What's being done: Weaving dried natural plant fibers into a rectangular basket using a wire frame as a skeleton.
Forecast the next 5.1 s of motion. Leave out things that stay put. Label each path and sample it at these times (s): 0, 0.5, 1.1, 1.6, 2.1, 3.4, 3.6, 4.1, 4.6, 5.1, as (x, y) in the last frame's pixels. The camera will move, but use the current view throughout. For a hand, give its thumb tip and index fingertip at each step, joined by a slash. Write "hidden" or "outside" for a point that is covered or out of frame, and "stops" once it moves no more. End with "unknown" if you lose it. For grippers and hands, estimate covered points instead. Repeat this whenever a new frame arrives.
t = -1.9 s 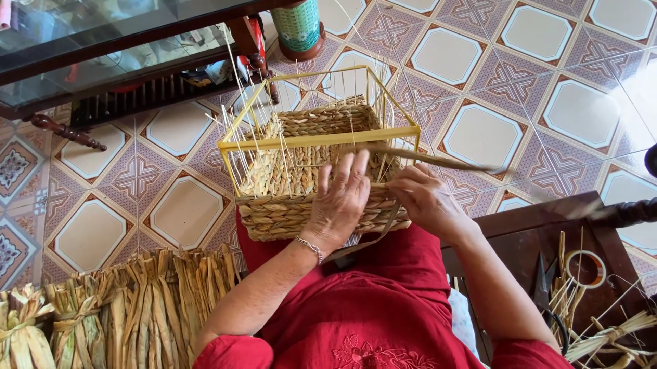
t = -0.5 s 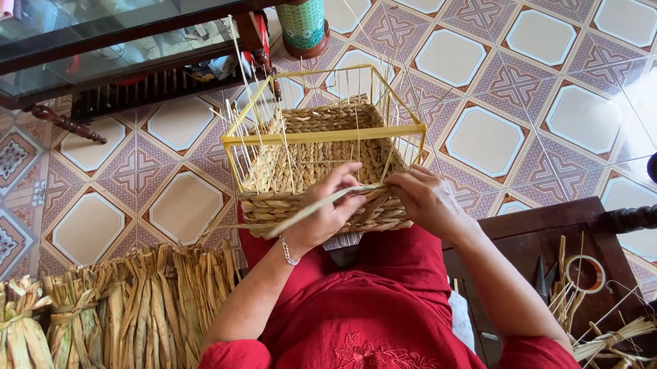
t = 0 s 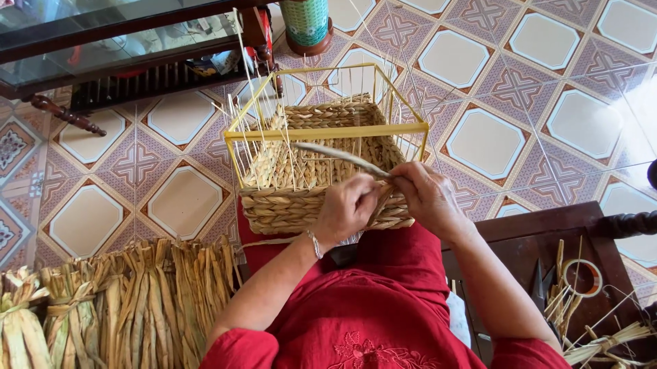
partly woven basket with yellow wire frame: (324, 156) (324, 156) (330, 157) (330, 155) (326, 156) (329, 153) (328, 153) (329, 152) (331, 153) (333, 144)
dried plant fiber strand: (354, 161) (339, 219) (339, 224) (339, 223) (349, 215) hidden hidden hidden hidden hidden
long dried plant fiber strand: hidden hidden hidden (177, 265) (261, 225) (282, 209) (306, 192) (318, 186) (311, 234) (342, 233)
left hand: (378, 193)/(375, 191) (321, 196)/(320, 191) (202, 265)/(192, 272) (194, 270)/(190, 275) (331, 209)/(327, 208) (360, 184)/(363, 172) (370, 213)/(373, 201) (366, 168)/(367, 162) (369, 228)/(373, 207) (351, 193)/(346, 168)
right hand: (395, 178)/(396, 173) (378, 181)/(379, 179) (384, 182)/(384, 174) (388, 182)/(387, 173) (386, 194)/(389, 190) (373, 192)/(372, 178) (377, 182)/(378, 171) (384, 182)/(383, 176) (370, 180)/(370, 175) (367, 176)/(370, 173)

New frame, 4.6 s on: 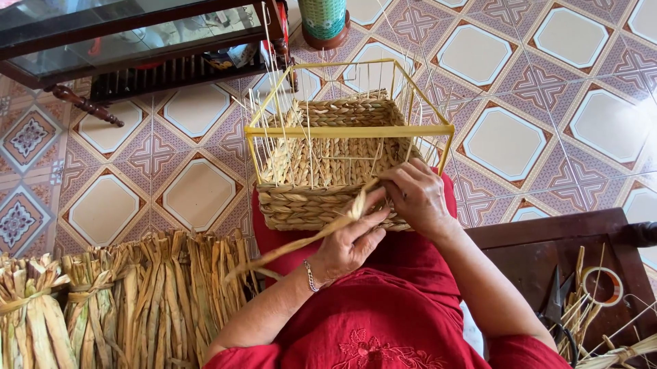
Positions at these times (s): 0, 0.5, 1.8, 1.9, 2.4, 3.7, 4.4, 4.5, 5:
partly woven basket with yellow wire frame: (346, 152) (348, 142) (351, 159) (352, 165) (356, 166) (357, 168) (357, 171) (359, 169) (360, 164)
long dried plant fiber strand: (323, 232) (354, 232) (373, 261) (364, 266) (365, 252) (328, 190) (356, 202) (359, 202) (327, 210)
left hand: (382, 228)/(386, 207) (364, 193)/(361, 168) (367, 201)/(367, 193) (370, 205)/(365, 198) (341, 219)/(332, 223) (379, 182)/(378, 187) (338, 208)/(342, 191) (339, 209)/(343, 197) (362, 244)/(356, 228)
right hand: (384, 181)/(385, 175) (382, 176)/(385, 173) (398, 189)/(397, 186) (396, 193)/(396, 189) (394, 181)/(397, 177) (398, 194)/(400, 186) (384, 204)/(378, 192) (385, 192)/(386, 187) (380, 183)/(374, 180)

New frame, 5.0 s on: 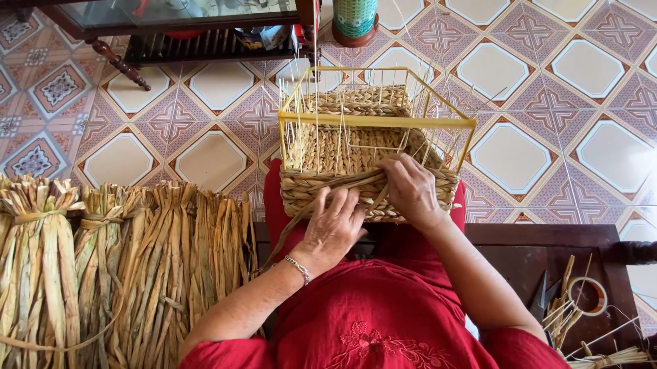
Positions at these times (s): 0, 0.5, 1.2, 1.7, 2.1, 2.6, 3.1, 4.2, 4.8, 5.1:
black scissors: (541, 302) (541, 302) (541, 302) (541, 302) (541, 302) (541, 302) (544, 306) (495, 277) (538, 266) (508, 294)
long dried plant fiber strand: (334, 187) (325, 95) (429, 150) (417, 155) (345, 211) (356, 196) (356, 196) (362, 180) (339, 196) (334, 211)
left hand: (362, 224)/(358, 207) (371, 180)/(376, 173) (362, 171)/(364, 163) (357, 194)/(357, 170) (321, 176)/(324, 179) (288, 160)/(297, 161) (273, 163)/(275, 167) (388, 192)/(386, 188) (382, 216)/(382, 212) (279, 166)/(282, 165)
right hand: (387, 167)/(382, 162) (383, 167)/(390, 156) (379, 183)/(384, 165) (378, 183)/(379, 173) (386, 184)/(387, 173) (560, 280)/(555, 278) (512, 315)/(536, 317) (517, 301)/(469, 264) (526, 276)/(520, 257) (490, 301)/(514, 294)

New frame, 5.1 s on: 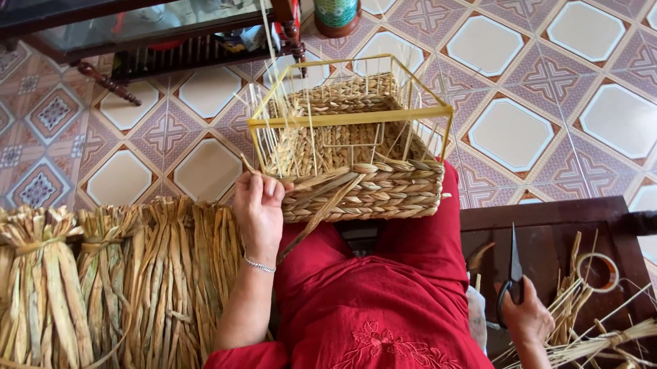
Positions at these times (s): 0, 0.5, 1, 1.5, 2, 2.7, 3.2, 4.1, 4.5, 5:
black scissors: (515, 279) (509, 282) (436, 271) stops
long dried plant fiber strand: (323, 210) (323, 210) (318, 218) (317, 223) (319, 221) (323, 217) (335, 198) hidden hidden hidden
wide dried plant fiber strand: hidden hidden hidden (201, 228) (204, 236) (246, 204) (262, 197) (271, 199) (308, 231) (326, 239)
left hand: (256, 178)/(260, 177) (241, 176)/(224, 165) (233, 190)/(225, 186) (222, 239)/(215, 242) (208, 257)/(214, 265) (304, 188)/(296, 180) (327, 213)/(310, 196) (331, 185)/(327, 178) (311, 171)/(316, 171) (307, 186)/(295, 167)
right hand: (499, 286)/(524, 277) (502, 304)/(522, 288) (358, 171)/(361, 158) (347, 168)/(356, 163) (351, 168)/(357, 162) (364, 164)/(354, 161) (351, 172)/(350, 166) (349, 174)/(347, 164) (351, 172)/(346, 163) (334, 190)/(329, 175)

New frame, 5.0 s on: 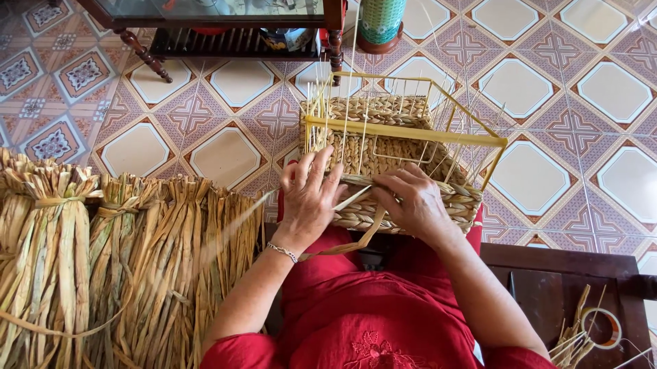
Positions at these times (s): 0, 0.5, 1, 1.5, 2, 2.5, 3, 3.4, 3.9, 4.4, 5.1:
wide dried plant fiber strand: (359, 241) (363, 241) (362, 237) (259, 191) (328, 150) (320, 160) (283, 187) (302, 190) (274, 205) (297, 204) (327, 201)
left hand: (347, 186)/(343, 165) (341, 183)/(336, 178) (347, 198)/(335, 186) (331, 183)/(333, 176) (353, 173)/(355, 152) (340, 187)/(356, 194) (330, 188)/(326, 187) (355, 209)/(337, 196) (338, 175)/(342, 167) (351, 164)/(351, 162) (321, 174)/(323, 169)
right hand: (377, 194)/(375, 180) (373, 188)/(372, 178) (377, 173)/(392, 163) (371, 193)/(366, 176) (378, 184)/(379, 176) (373, 177)/(378, 164) (365, 177)/(373, 180) (364, 169)/(382, 158) (352, 190)/(356, 182) (366, 179)/(366, 169) (349, 182)/(355, 178)

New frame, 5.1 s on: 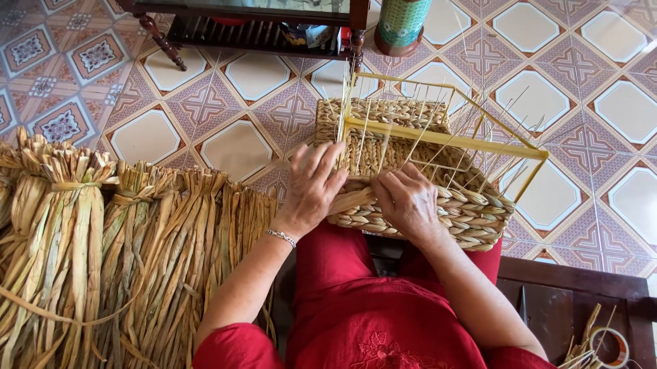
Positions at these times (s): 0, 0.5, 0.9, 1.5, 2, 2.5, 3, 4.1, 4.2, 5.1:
wide dried plant fiber strand: (347, 201) (338, 199) (339, 189) (317, 136) (307, 148) (334, 175) (328, 168) (328, 198) (331, 201) (320, 210)
left hand: (342, 172)/(344, 167) (333, 172)/(319, 166) (325, 195)/(327, 188) (358, 158)/(361, 143) (351, 193)/(354, 182) (323, 177)/(324, 174) (331, 199)/(325, 183) (343, 161)/(348, 151) (341, 163)/(343, 155) (261, 156)/(264, 151)
right hand: (371, 183)/(378, 179) (374, 170)/(387, 168) (371, 178)/(362, 162) (376, 173)/(377, 165) (365, 170)/(367, 164) (364, 165)/(368, 170) (357, 169)/(348, 159) (348, 178)/(348, 166) (350, 178)/(347, 167) (351, 173)/(352, 162)

